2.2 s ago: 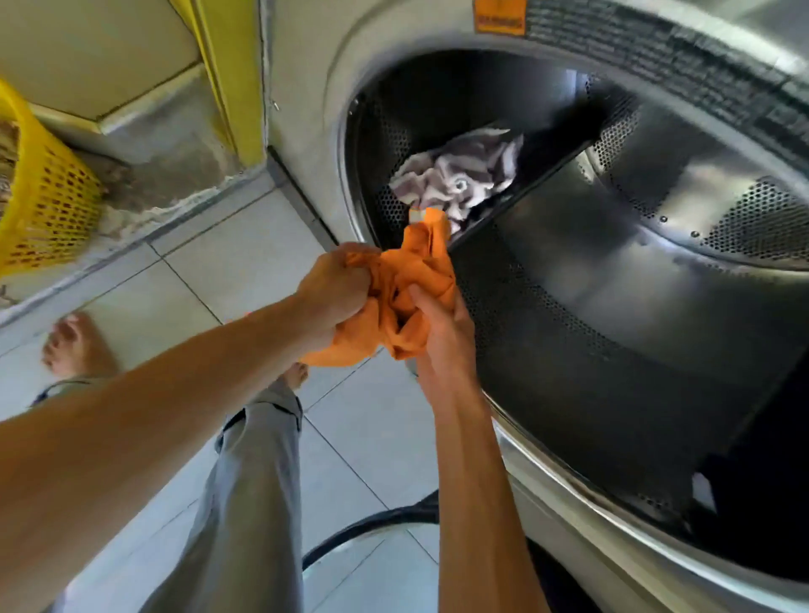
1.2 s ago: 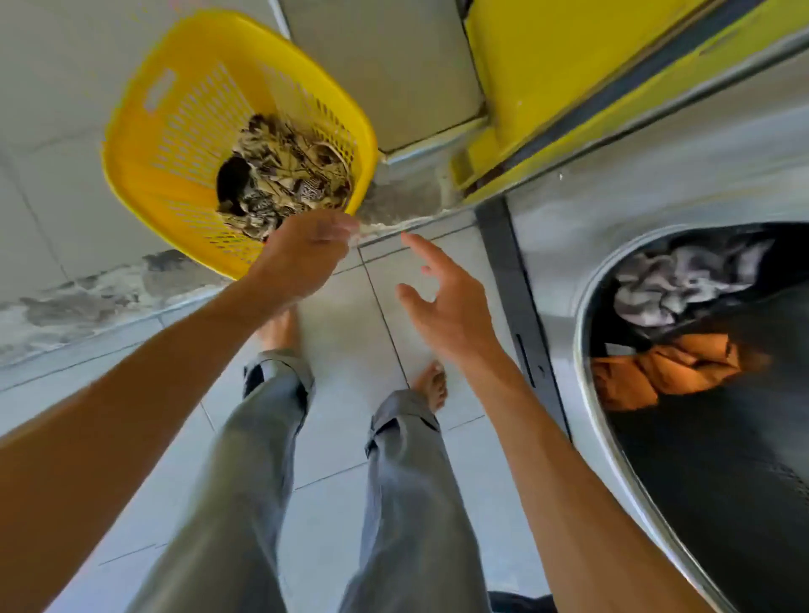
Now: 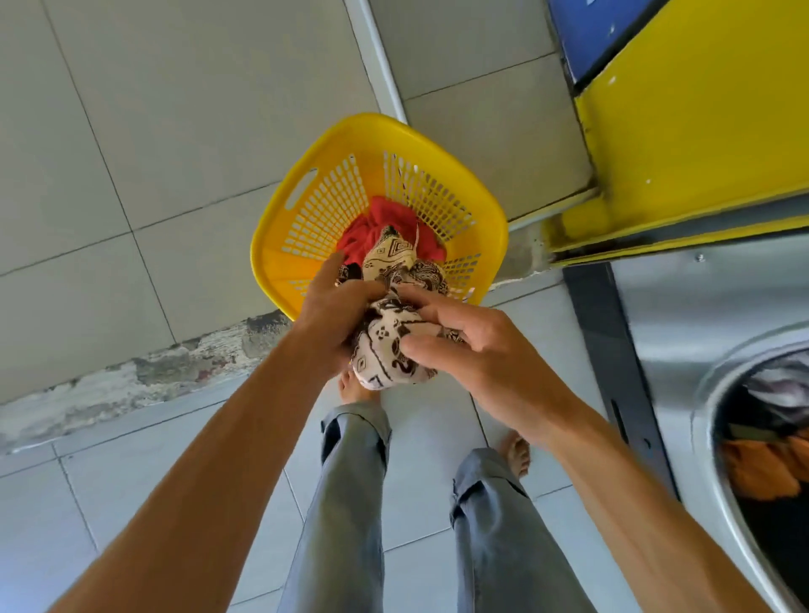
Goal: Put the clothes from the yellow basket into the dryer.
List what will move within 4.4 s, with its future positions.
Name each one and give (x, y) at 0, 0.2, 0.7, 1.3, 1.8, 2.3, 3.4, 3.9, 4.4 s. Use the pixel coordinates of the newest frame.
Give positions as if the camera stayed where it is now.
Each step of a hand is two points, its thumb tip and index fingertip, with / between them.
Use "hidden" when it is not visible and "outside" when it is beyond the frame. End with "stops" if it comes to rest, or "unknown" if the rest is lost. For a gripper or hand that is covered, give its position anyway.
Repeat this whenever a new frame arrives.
beige and black patterned garment: (394, 322) (409, 326) (565, 380) outside (808, 381) stops
red garment: (386, 227) (386, 227) (386, 227) (386, 227) (386, 227) (386, 227) (377, 261) (406, 336) (566, 355)
left hand: (386, 296)/(358, 253) (387, 331)/(401, 264) (679, 442)/(738, 369) outside outside/(802, 389) (472, 325)/(455, 282) (369, 243)/(351, 260) (419, 364)/(409, 337) (766, 461)/(690, 486)
right hand: (401, 345)/(386, 311) (487, 269)/(480, 232) outside/(662, 379) outside outside (501, 326)/(487, 306) (373, 278)/(365, 266) unknown

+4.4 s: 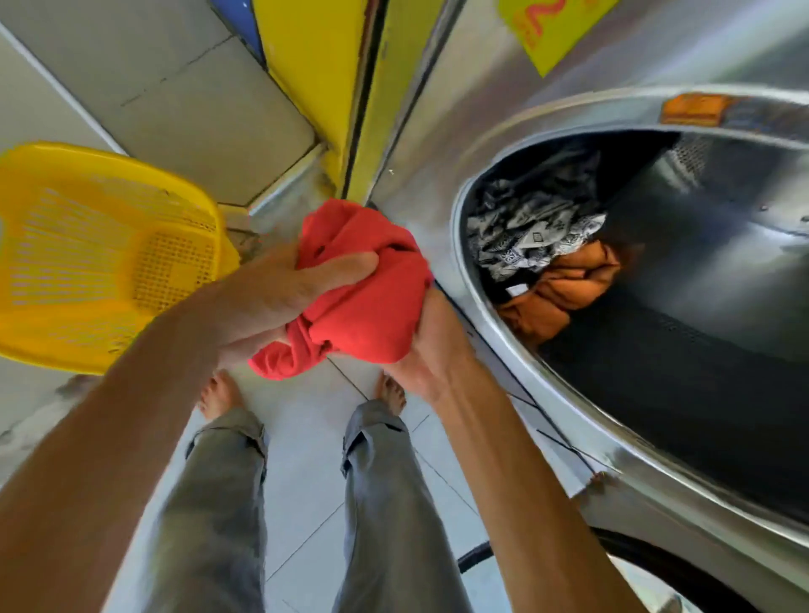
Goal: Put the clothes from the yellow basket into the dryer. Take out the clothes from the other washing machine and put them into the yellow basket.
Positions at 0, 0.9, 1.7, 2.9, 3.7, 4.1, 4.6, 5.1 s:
red garment: (356, 288) (583, 293) stops
yellow laundry basket: (111, 257) (111, 257) (111, 257) outside outside hidden hidden hidden
left hand: (350, 296)/(349, 339) (477, 318)/(469, 282) (10, 319)/outside outside unknown

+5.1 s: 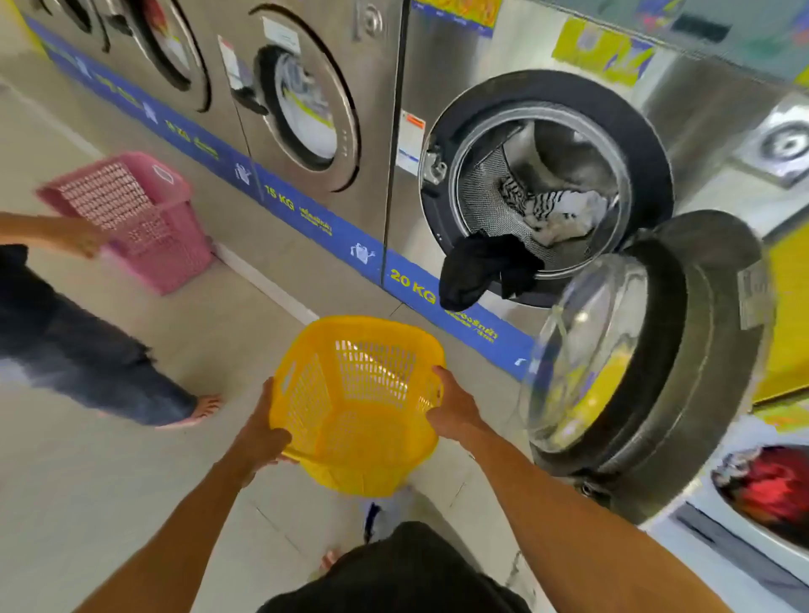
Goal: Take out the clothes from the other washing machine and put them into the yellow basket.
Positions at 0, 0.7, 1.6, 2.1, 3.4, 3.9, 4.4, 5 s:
yellow laundry basket: (358, 402) (397, 334) (414, 344) (418, 356) stops
black garment: (487, 268) (487, 268) (487, 268) (487, 268) (455, 258) (435, 270) stops
left hand: (286, 438)/(273, 376) (370, 299)/(352, 278) (383, 310)/(377, 290) (437, 275)/(436, 258) (447, 262)/(443, 258) (435, 272)/(443, 267) (501, 238)/(512, 235) (501, 239)/(509, 235)
right hand: (436, 415)/(435, 365) (452, 335)/(458, 313) (452, 337)/(456, 323) (495, 278)/(497, 275) (456, 268)/(446, 274) (463, 295)/(456, 294) (523, 226)/(519, 222) (548, 252)/(549, 237)

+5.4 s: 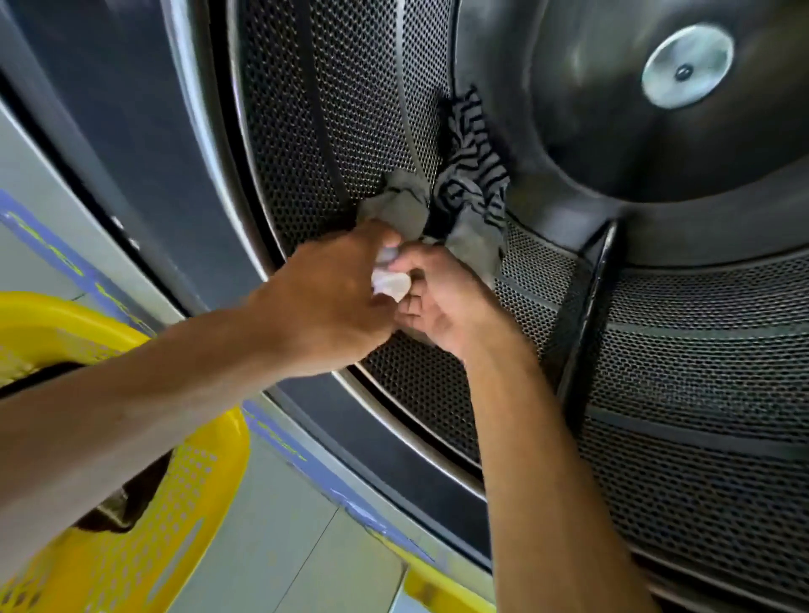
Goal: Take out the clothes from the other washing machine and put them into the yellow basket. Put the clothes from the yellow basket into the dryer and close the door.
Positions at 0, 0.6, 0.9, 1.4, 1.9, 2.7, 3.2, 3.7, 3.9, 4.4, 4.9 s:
yellow laundry basket: (107, 461) (107, 461) (107, 461) (107, 461) (107, 461) outside outside outside outside outside outside
white garment with black stripes: (442, 221) (253, 379) (45, 457) outside (291, 540) stops
left hand: (393, 300)/(412, 247) (149, 530)/(170, 505) (8, 486)/(72, 411) outside outside unknown
right hand: (390, 268)/(376, 266) (321, 268)/(423, 247) (290, 289)/(346, 272) outside (115, 593)/(214, 479) outside unknown

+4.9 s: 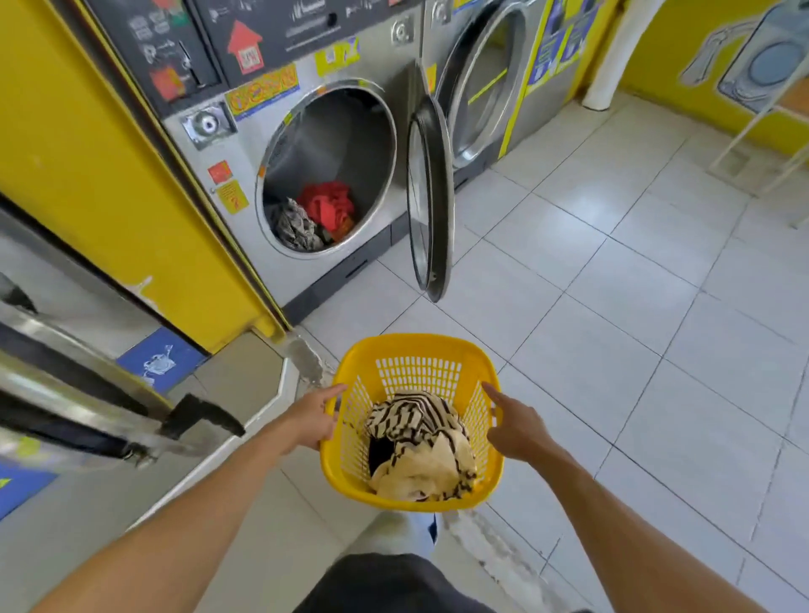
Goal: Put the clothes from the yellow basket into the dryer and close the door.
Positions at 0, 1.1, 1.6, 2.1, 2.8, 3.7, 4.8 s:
yellow laundry basket: (412, 421) (356, 247) (338, 289) (306, 315) (305, 361) (310, 366) (310, 366)
white garment with black stripes: (422, 446) (422, 446) (422, 446) (422, 446) (422, 446) (337, 399) (377, 344)
left hand: (321, 432)/(347, 389) (332, 301)/(306, 282) (340, 340)/(303, 339) (303, 356)/(272, 367) (313, 405)/(284, 402) (323, 376)/(317, 370) (345, 287)/(329, 280)
right hand: (499, 435)/(483, 379) (385, 208)/(356, 199) (352, 247)/(320, 248) (327, 270)/(294, 275) (320, 319)/(298, 328) (338, 374)/(326, 367) (306, 298)/(309, 310)

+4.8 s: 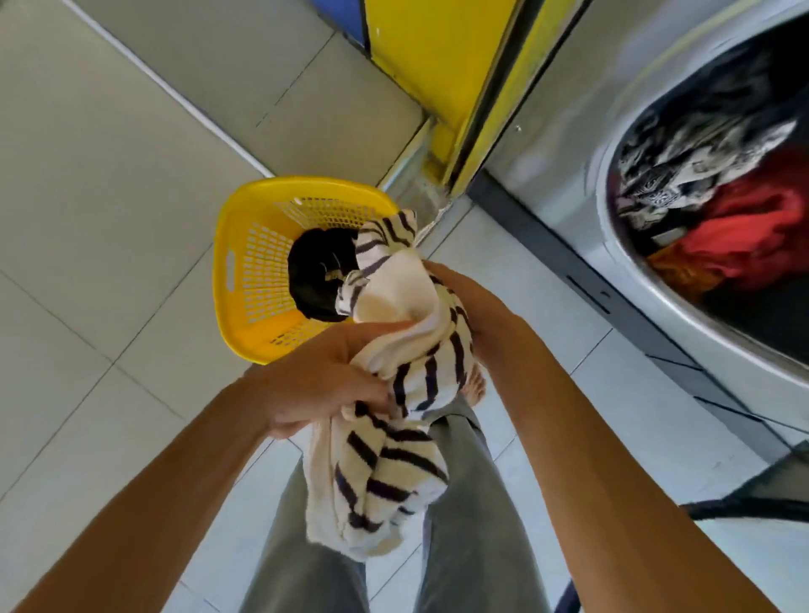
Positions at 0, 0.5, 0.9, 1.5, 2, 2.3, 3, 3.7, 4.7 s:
black garment: (322, 272) (322, 272) (322, 272) (322, 272) (322, 272) (351, 260) (324, 260) (711, 279) outside
white garment with black stripes: (389, 379) (697, 284) outside (706, 133) stops
left hand: (393, 414)/(435, 344) (725, 292)/(793, 230) outside (543, 269)/(550, 214) (330, 283)/(301, 256) (297, 285)/(280, 259) (287, 246)/(295, 245) (784, 297)/(800, 253) (619, 336)/(665, 295)
right hand: (409, 260)/(403, 262) (782, 303)/(789, 273) outside (563, 254)/(564, 210) (336, 259)/(328, 233) (332, 292)/(336, 256) (309, 289)/(311, 254) outside outside

